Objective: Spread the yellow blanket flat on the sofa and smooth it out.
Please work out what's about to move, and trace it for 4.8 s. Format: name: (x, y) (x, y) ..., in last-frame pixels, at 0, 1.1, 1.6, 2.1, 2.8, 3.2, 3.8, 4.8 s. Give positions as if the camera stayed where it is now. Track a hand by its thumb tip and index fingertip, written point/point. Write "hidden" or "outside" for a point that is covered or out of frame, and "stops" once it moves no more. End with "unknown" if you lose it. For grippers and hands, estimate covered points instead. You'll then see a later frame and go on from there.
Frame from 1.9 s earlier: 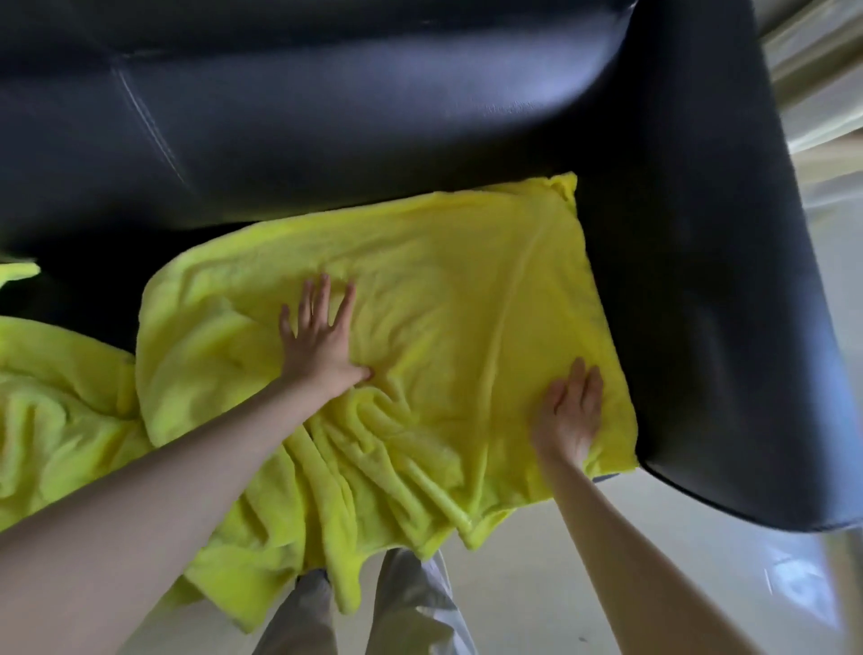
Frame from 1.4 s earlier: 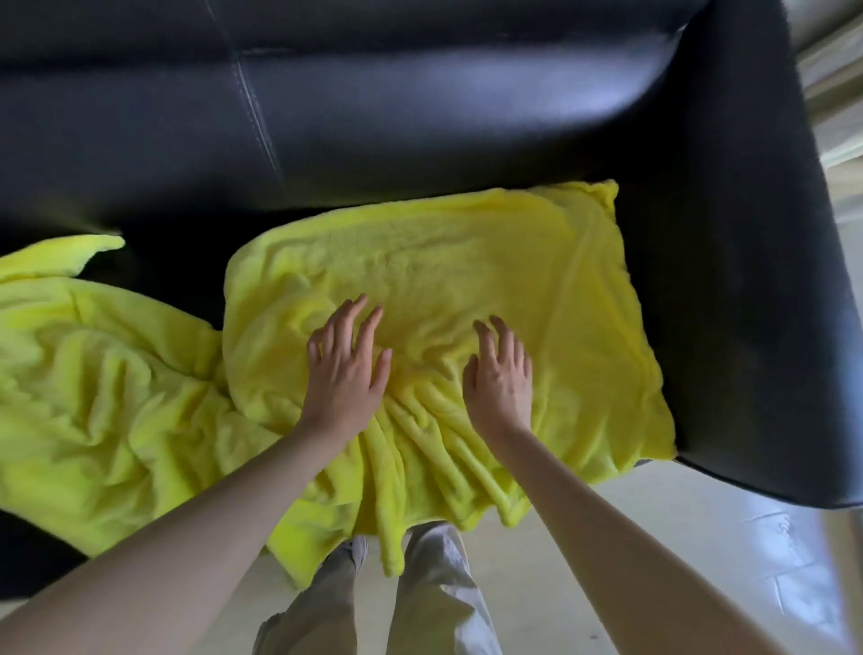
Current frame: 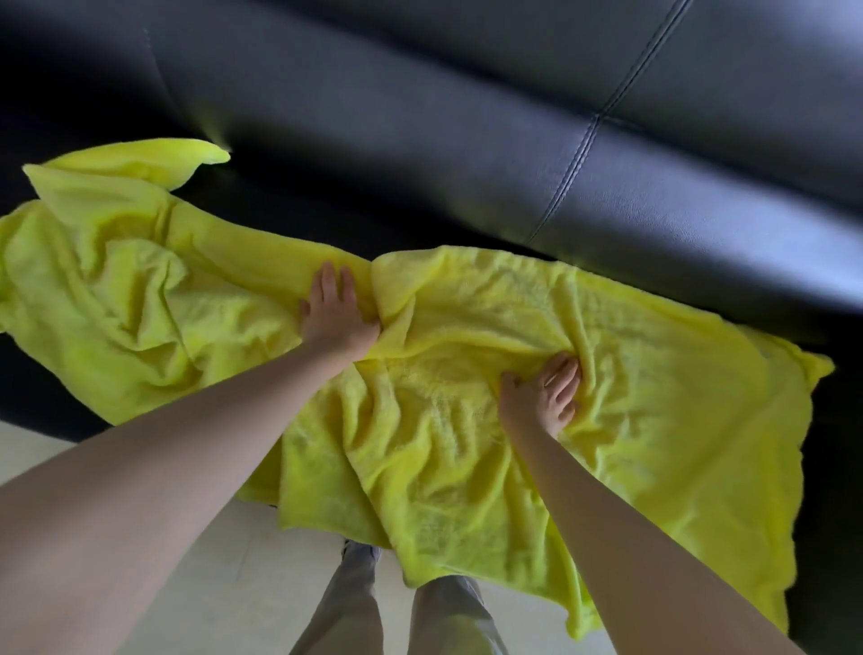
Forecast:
yellow blanket: (425, 385) (360, 356) (367, 364) (366, 361) (367, 347) (372, 347) (359, 377) (357, 399)
left hand: (377, 315)/(339, 263) (287, 293)/(296, 265) (221, 489)/(193, 520) (172, 381)/(188, 383) (247, 412)/(256, 426) (257, 391)/(260, 391) (111, 402)/(104, 397) (318, 568)/(372, 547)
right hand: (517, 375)/(569, 356) (353, 376)/(391, 341) (314, 539)/(325, 527) (367, 500)/(370, 506) (393, 489)/(396, 486) (411, 492)/(408, 484) (429, 534)/(429, 539) (462, 551)/(463, 546)

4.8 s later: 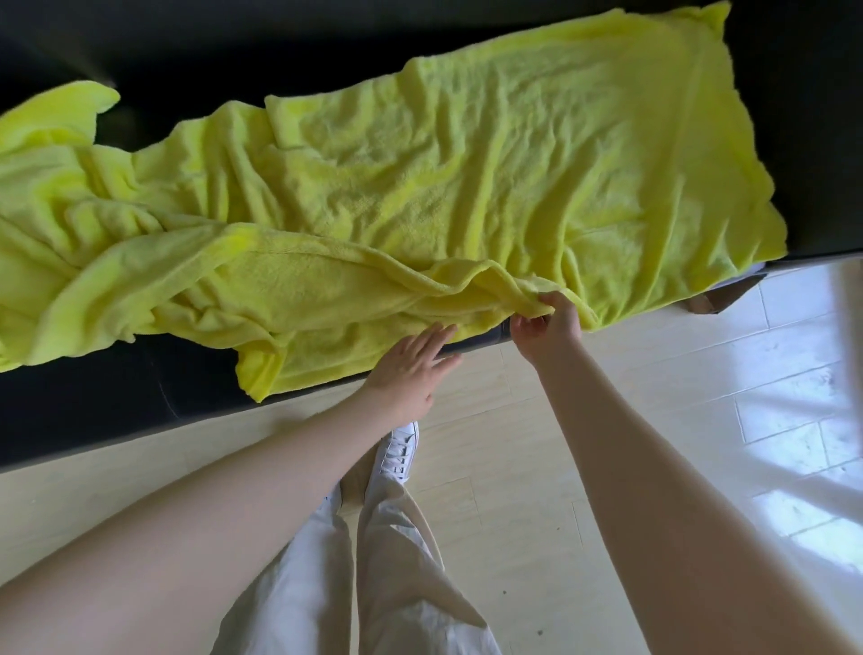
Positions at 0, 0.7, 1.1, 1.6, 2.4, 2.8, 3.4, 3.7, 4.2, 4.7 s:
yellow blanket: (378, 223) (401, 207) (375, 199) (323, 208) (298, 198) (231, 165) (165, 194) (153, 202) (29, 202) outside
left hand: (428, 381)/(459, 342) (339, 312)/(347, 272) (238, 274)/(236, 243) (114, 382)/(152, 373) (51, 162)/(44, 153) outside outside outside outside outside
right hand: (529, 294)/(528, 293) (495, 308)/(515, 274) (370, 277)/(371, 253) (267, 414)/(288, 408) (207, 163)/(205, 148) (168, 147)/(145, 125) (129, 72)/(144, 51) (2, 202)/(5, 161) outside outside

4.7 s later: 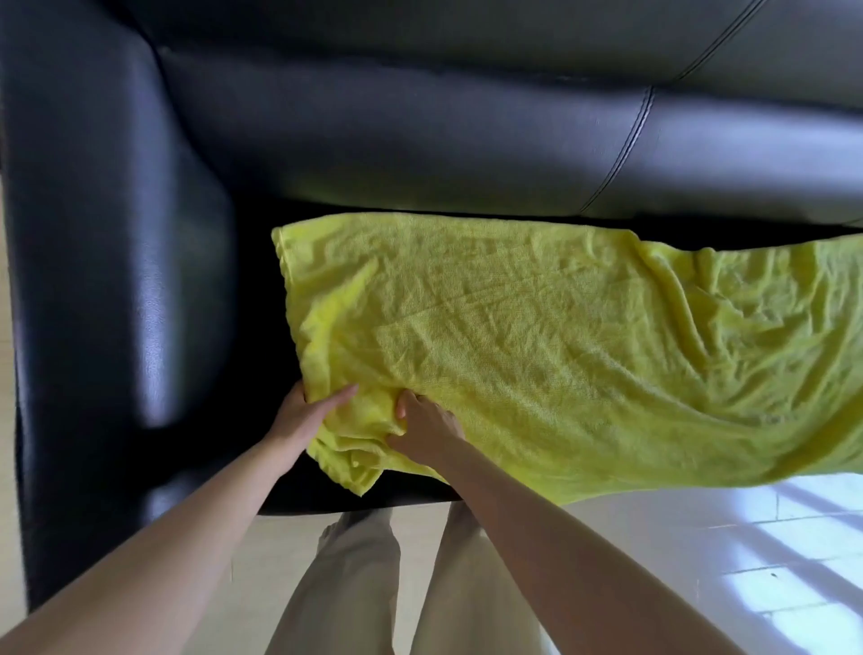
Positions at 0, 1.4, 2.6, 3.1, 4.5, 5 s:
yellow blanket: (634, 358) (683, 443) (644, 464) (658, 468) (626, 490) (621, 474)
left hand: (357, 385)/(341, 376) (359, 436)/(342, 415) (323, 455)/(312, 435) (303, 428)/(285, 416) (263, 412)/(253, 404) (287, 477)/(317, 466)
right hand: (386, 436)/(401, 409) (385, 529)/(378, 534) (332, 515)/(328, 502) (370, 482)/(385, 474) (272, 532)/(282, 560) (261, 525)/(258, 545)

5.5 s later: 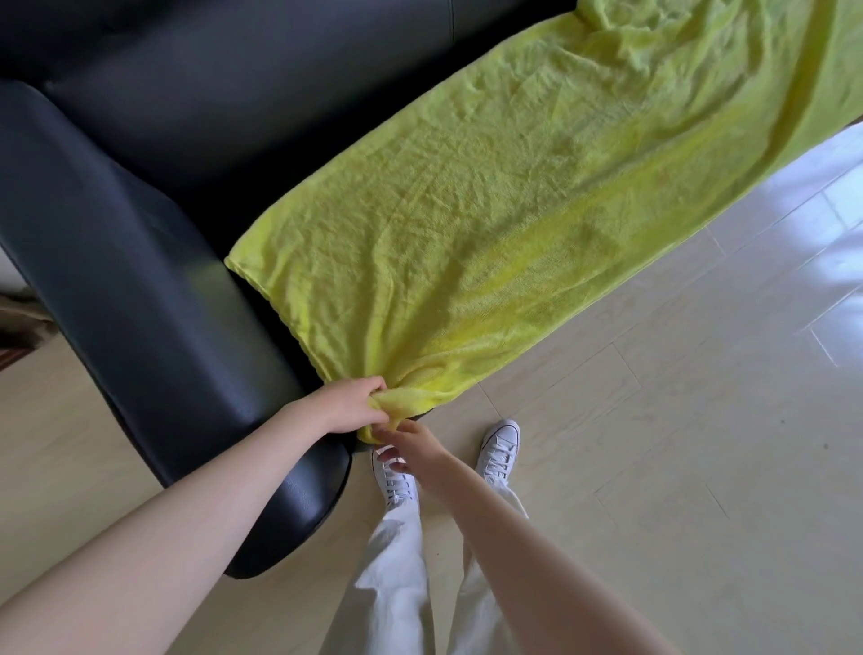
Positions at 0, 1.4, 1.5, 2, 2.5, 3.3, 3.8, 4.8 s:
yellow blanket: (600, 162) (593, 154) (590, 150) (578, 156) (570, 163) (579, 164) (589, 150) (570, 150)
left hand: (393, 416)/(383, 404) (309, 282)/(315, 283) (328, 327)/(314, 314) (468, 383)/(464, 386) (449, 349)/(456, 365) (460, 399)/(465, 403) (378, 348)/(360, 365) (387, 381)/(398, 402)
right hand: (375, 427)/(378, 435) (523, 237)/(528, 236) (517, 263)/(517, 248) (537, 283)/(540, 296) (561, 309)/(561, 310) (573, 310)/(573, 317) (453, 316)/(467, 330) (444, 383)/(452, 386)

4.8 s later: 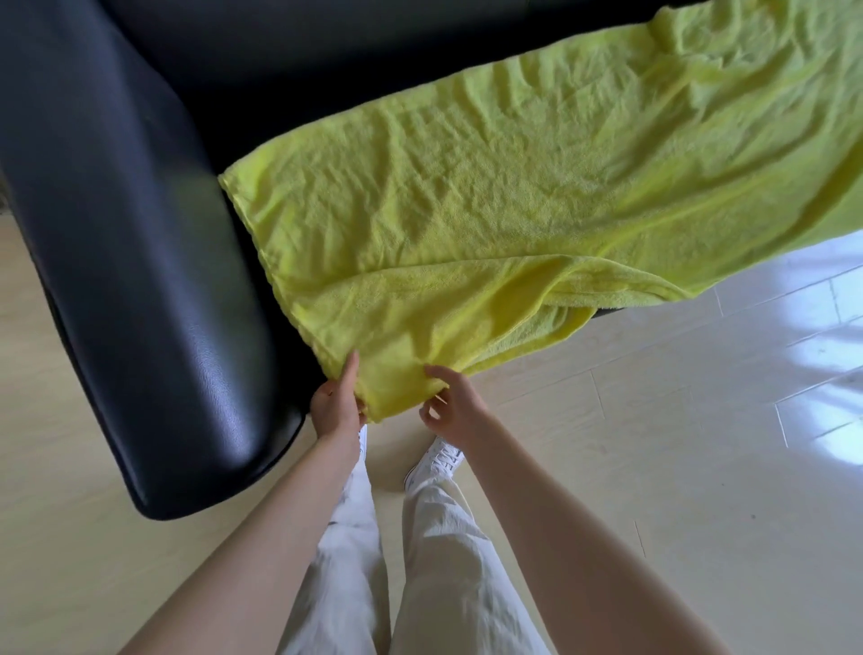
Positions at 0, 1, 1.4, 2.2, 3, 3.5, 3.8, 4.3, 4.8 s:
yellow blanket: (614, 169) (598, 176) (583, 158) (564, 158) (571, 163) (638, 165) (629, 160) (636, 177) (649, 177)
left hand: (358, 355)/(365, 379) (317, 246)/(296, 213) (325, 169)/(245, 142) (305, 249)/(243, 128) (288, 267)/(261, 153) (429, 265)/(459, 222) (571, 294)/(573, 283) (590, 308)/(597, 288) (619, 301)/(611, 296)
right hand: (416, 372)/(424, 377) (428, 302)/(428, 307) (387, 251)/(414, 176) (329, 333)/(321, 301) (317, 392)/(294, 362) (459, 344)/(449, 337) (629, 307)/(619, 306) (673, 287)/(658, 297) (689, 302)/(701, 317)

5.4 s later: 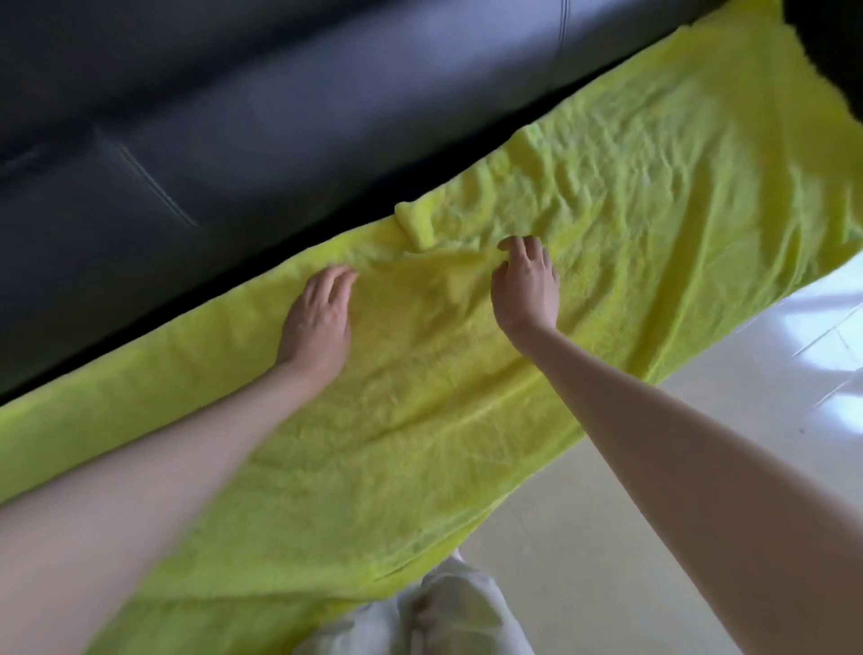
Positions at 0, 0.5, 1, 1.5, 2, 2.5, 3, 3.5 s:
yellow blanket: (445, 371) (430, 341) (423, 345) (412, 351) (456, 316) (504, 288) (534, 271) (631, 199)
left hand: (336, 311)/(352, 272) (323, 274)/(301, 239) (264, 331)/(219, 327) (240, 304)/(186, 306) (484, 226)/(458, 195) (510, 153)/(468, 144) (642, 197)/(600, 166) (691, 132)/(646, 99)
right hand: (510, 266)/(504, 242) (438, 211)/(437, 177) (432, 235)/(421, 211) (420, 250)/(407, 217) (510, 185)/(502, 162) (606, 111)/(589, 87) (684, 135)/(674, 101) (744, 17)/outside

